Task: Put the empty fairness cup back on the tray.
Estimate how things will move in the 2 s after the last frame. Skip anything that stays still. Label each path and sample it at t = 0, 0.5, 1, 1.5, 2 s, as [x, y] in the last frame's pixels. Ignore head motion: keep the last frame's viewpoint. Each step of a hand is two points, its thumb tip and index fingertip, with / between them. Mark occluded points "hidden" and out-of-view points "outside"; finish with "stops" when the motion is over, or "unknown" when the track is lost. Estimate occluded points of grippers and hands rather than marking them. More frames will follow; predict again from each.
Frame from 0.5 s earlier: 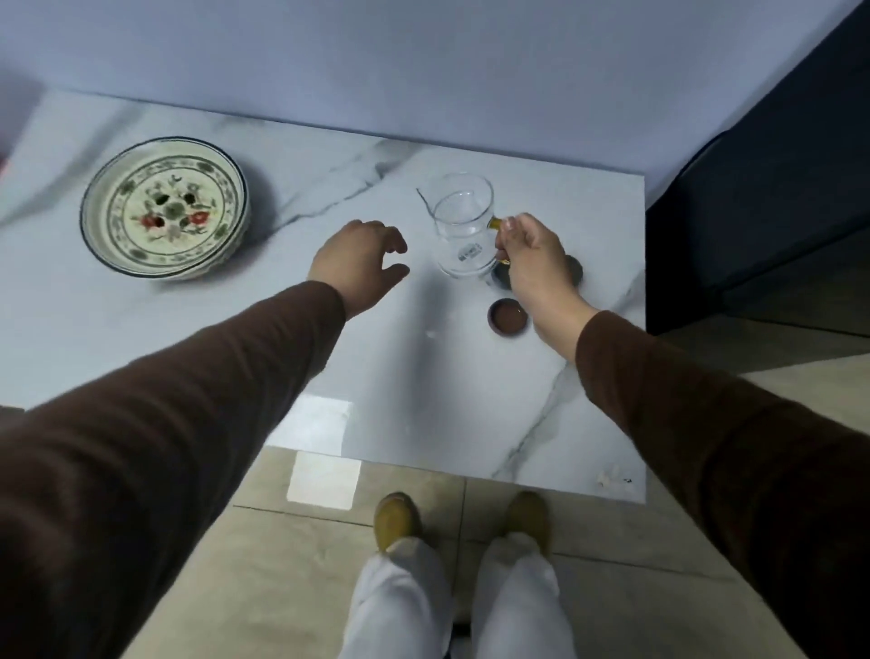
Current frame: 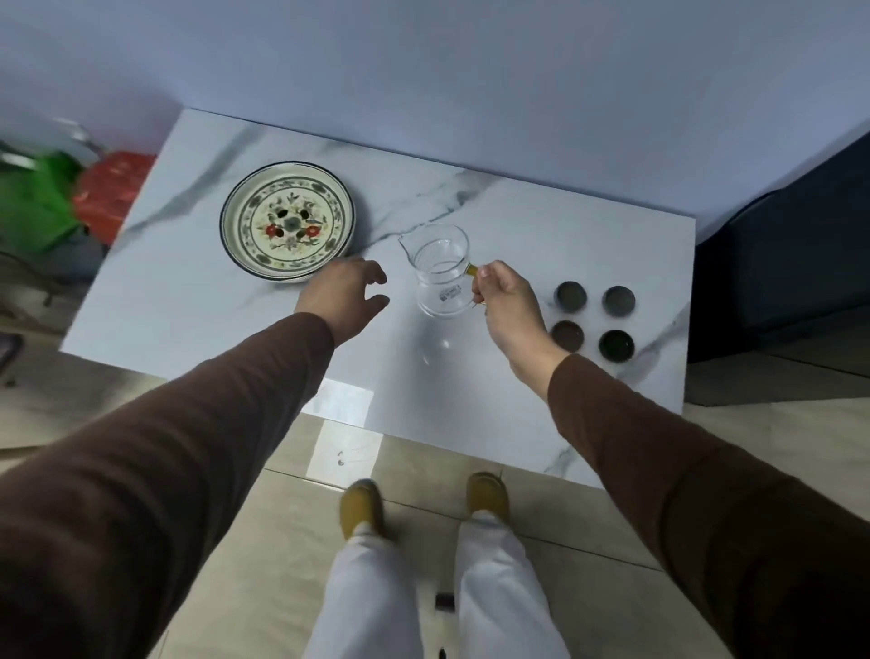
clear glass fairness cup with yellow handle: [442, 270] [299, 243] [263, 205] [272, 200] [281, 208]
left hand: [383, 297]/[381, 279] [260, 270]/[261, 255] [222, 232]/[231, 224] [236, 227]/[247, 221] [239, 233]/[248, 229]
right hand: [484, 270]/[476, 294] [338, 246]/[328, 267] [293, 210]/[282, 225] [301, 207]/[290, 217] [301, 218]/[306, 226]

